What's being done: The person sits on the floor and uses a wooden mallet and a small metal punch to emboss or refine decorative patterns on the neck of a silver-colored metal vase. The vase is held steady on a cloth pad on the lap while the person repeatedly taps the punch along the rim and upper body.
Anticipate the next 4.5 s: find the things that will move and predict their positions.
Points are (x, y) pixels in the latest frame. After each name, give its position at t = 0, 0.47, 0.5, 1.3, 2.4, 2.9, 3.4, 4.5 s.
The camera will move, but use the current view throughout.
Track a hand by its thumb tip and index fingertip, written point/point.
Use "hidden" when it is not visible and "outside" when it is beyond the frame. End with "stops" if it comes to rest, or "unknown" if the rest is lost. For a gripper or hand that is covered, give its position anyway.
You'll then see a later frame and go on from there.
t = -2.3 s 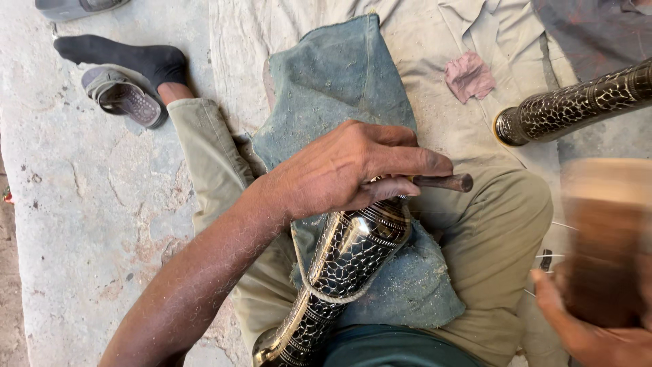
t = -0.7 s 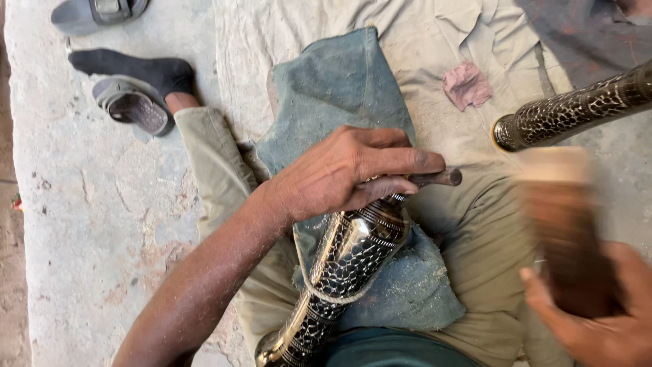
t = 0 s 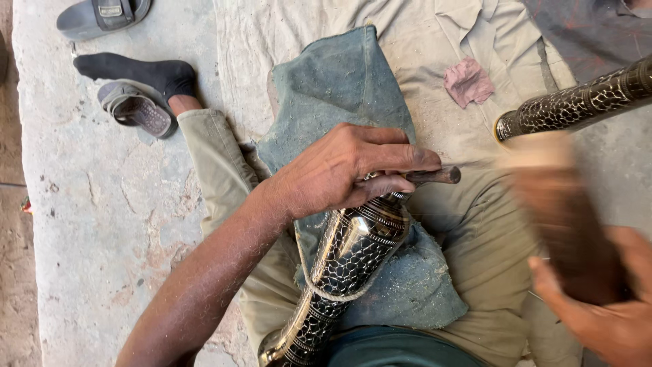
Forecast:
wooden mallet stick: (565, 224) (524, 233) (519, 232) (518, 194) (497, 194) (510, 180) (504, 185) (506, 181)
small metal punch: (423, 176) (416, 176) (415, 176) (308, 158) (397, 167) (394, 164) (399, 171) (399, 169)
left hand: (413, 194)/(438, 158) (408, 193)/(433, 158) (408, 193)/(431, 159) (326, 171)/(312, 145) (402, 187)/(405, 153) (397, 188)/(399, 149) (397, 190)/(402, 155) (400, 189)/(403, 154)
right hand: (542, 271)/(568, 254) (538, 275)/(560, 279) (538, 276)/(559, 281) (467, 231)/(484, 210) (456, 254)/(470, 236) (549, 223)/(557, 176) (560, 227)/(555, 172) (547, 209)/(552, 168)

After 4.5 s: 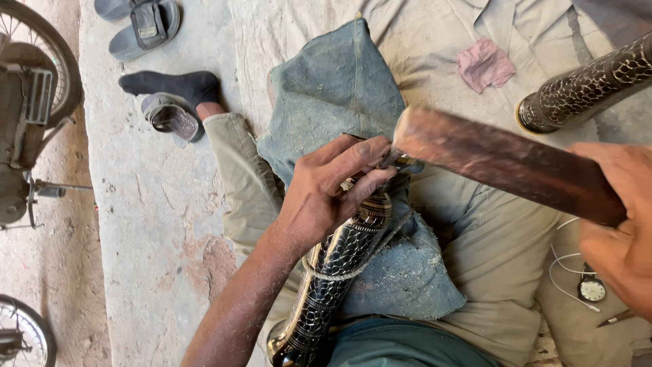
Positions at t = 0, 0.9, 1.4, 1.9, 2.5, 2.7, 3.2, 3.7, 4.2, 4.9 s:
wooden mallet stick: (514, 167) (555, 147) (624, 107) (526, 160) outside (629, 93) (540, 71) (499, 55) (570, 45) (613, 91)
small metal punch: (387, 159) (391, 157) (391, 153) (390, 159) (383, 155) (376, 140) (376, 144) (383, 147) (387, 147) (397, 148)
left hand: (390, 179)/(389, 144) (391, 180)/(390, 142) (392, 176)/(389, 137) (392, 180)/(394, 145) (391, 180)/(388, 143) (386, 170)/(377, 127) (385, 171)/(379, 135) (385, 173)/(381, 141) (387, 173)/(385, 134) (394, 173)/(398, 136)
right hand: (561, 197)/(565, 150) (579, 192)/(573, 156) (577, 180)/(576, 144) (574, 182)/(569, 159) (599, 206)/(616, 195) (598, 180)/(606, 161) (565, 159)/(552, 96) (538, 144)/(531, 100) (514, 138)/(522, 93) (620, 182)/(619, 146)

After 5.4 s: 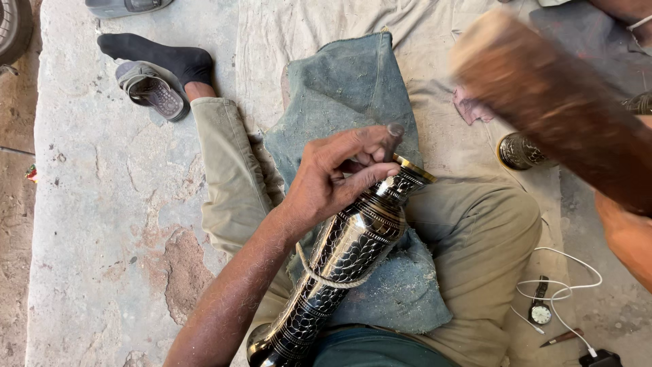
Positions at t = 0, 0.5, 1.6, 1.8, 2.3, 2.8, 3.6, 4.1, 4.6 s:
wooden mallet stick: (565, 117) hidden (533, 137) (614, 88) (548, 152) (602, 324) (468, 255) (460, 226) (469, 226)
small metal punch: (392, 144) (395, 147) (403, 146) (406, 147) (405, 151) (292, 160) (305, 217) (302, 198) (281, 200)
engraved metal vase: (338, 264) (339, 265) (341, 265) (342, 265) (342, 265) (347, 256) (365, 241) (361, 213) (332, 191)
blue-green cloth pad: (349, 126) (349, 126) (349, 126) (349, 126) (349, 126) (349, 126) (363, 166) (355, 151) (353, 156)
left hand: (394, 174)/(393, 131) (395, 176)/(397, 130) (402, 176)/(406, 132) (403, 176)/(409, 134) (403, 179)/(411, 139) (308, 175)/(298, 154) (312, 218)/(325, 218) (301, 194)/(315, 190) (282, 192)/(294, 191)

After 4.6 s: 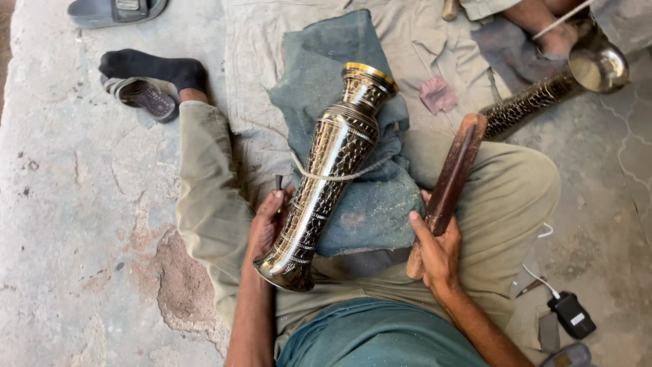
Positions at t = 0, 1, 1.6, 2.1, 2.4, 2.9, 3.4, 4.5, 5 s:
wooden mallet stick: (447, 194) (403, 228) outside (444, 50) (418, 67) (420, 51) (356, 13) (319, 231) (298, 264)
small metal punch: (279, 188) (307, 243) (315, 232) (325, 250) (302, 117) (351, 74) (309, 57) (286, 66) (277, 210)
engraved metal vase: (328, 173) (336, 179) (339, 171) (349, 182) (347, 186) (347, 188) (345, 180) (348, 185) (333, 193)
left hand: (280, 180)/(290, 179) (312, 247)/(310, 243) (316, 245)/(320, 233) (326, 246)/(324, 237) (317, 115)/(310, 102) (357, 79)/(350, 78) (317, 55)/(312, 56) (299, 53)/(298, 47) (288, 218)/(296, 211)
right hand: (414, 213)/(428, 192) (389, 289)/(389, 245) (400, 50)/(414, 9) (418, 83)/(424, 77) (411, 123)/(410, 92) (420, 109)/(436, 88) (371, 84)/(385, 46) (354, 254)/(348, 215) (355, 253)/(336, 230)

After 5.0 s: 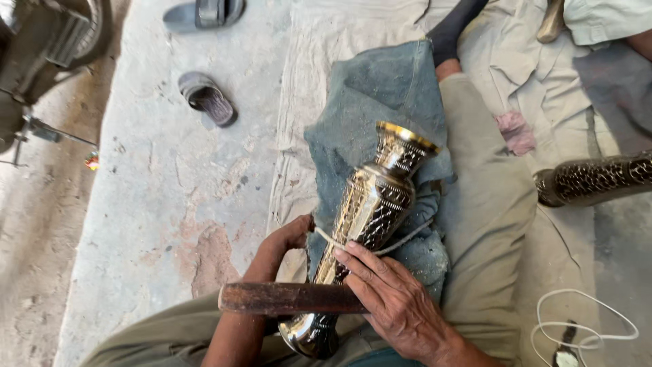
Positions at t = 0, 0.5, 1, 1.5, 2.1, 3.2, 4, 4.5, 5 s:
wooden mallet stick: (306, 299) (294, 297) (291, 300) (453, 277) (522, 296) (520, 200) (526, 156) (472, 170) (487, 148)
small metal punch: (311, 223) (299, 188) (288, 131) (269, 161) (331, 154) (383, 169) (393, 152) (383, 152) (385, 146)
engraved metal vase: (357, 232) (349, 233) (344, 231) (345, 233) (343, 235) (337, 234) stops
left hand: (320, 234)/(329, 228) (304, 187)/(310, 176) (297, 142)/(294, 130) (282, 165)/(285, 154) (347, 177)/(344, 161) (381, 173)/(389, 147) (390, 168)/(400, 136) (388, 162)/(389, 137) (386, 163)/(389, 134)
right hand: (367, 301)/(350, 274) (349, 290)/(336, 268) (348, 298)/(336, 276) (414, 306)/(446, 286) (531, 333)/(536, 292) (480, 262)/(495, 240) (540, 213)/(544, 166) (533, 210)/(533, 161) (528, 202)/(532, 159)

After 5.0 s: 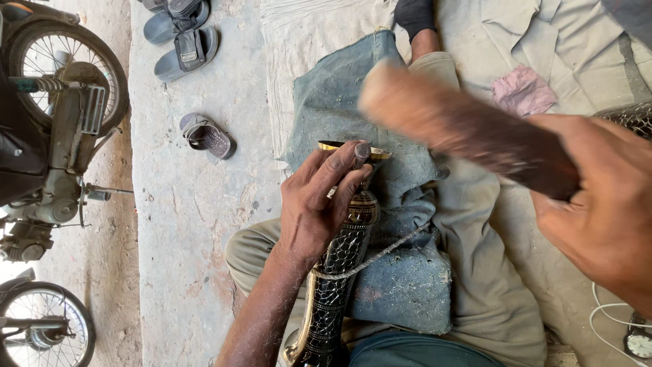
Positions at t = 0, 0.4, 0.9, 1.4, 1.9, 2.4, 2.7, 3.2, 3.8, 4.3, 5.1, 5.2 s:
wooden mallet stick: (474, 133) (470, 151) (583, 98) (480, 168) (540, 111) (515, 122) (563, 72) (590, 48) (621, 30) (627, 32) (627, 55) (588, 68)
small metal punch: (360, 156) (363, 162) (371, 153) (368, 166) (348, 143) (361, 155) (364, 152) (367, 145) (367, 145) (368, 144) (371, 152) (372, 152)
left hand: (365, 173)/(360, 143) (368, 174)/(361, 140) (371, 173)/(366, 136) (370, 177)/(369, 145) (365, 166)/(352, 145) (374, 169)/(361, 142) (376, 171)/(365, 143) (376, 169)/(363, 135) (375, 170)/(362, 134) (374, 168)/(360, 131) (380, 172)/(372, 143) (381, 171)/(372, 143)
right hand: (534, 184)/(527, 135) (547, 179)/(538, 137) (532, 163)/(529, 125) (560, 200)/(549, 151) (613, 153)/(587, 153) (608, 152)/(601, 134) (623, 153)/(615, 136) (634, 158)/(623, 138) (594, 133)/(566, 84) (591, 125)/(561, 80) (594, 164)/(578, 108) (590, 168)/(583, 114)

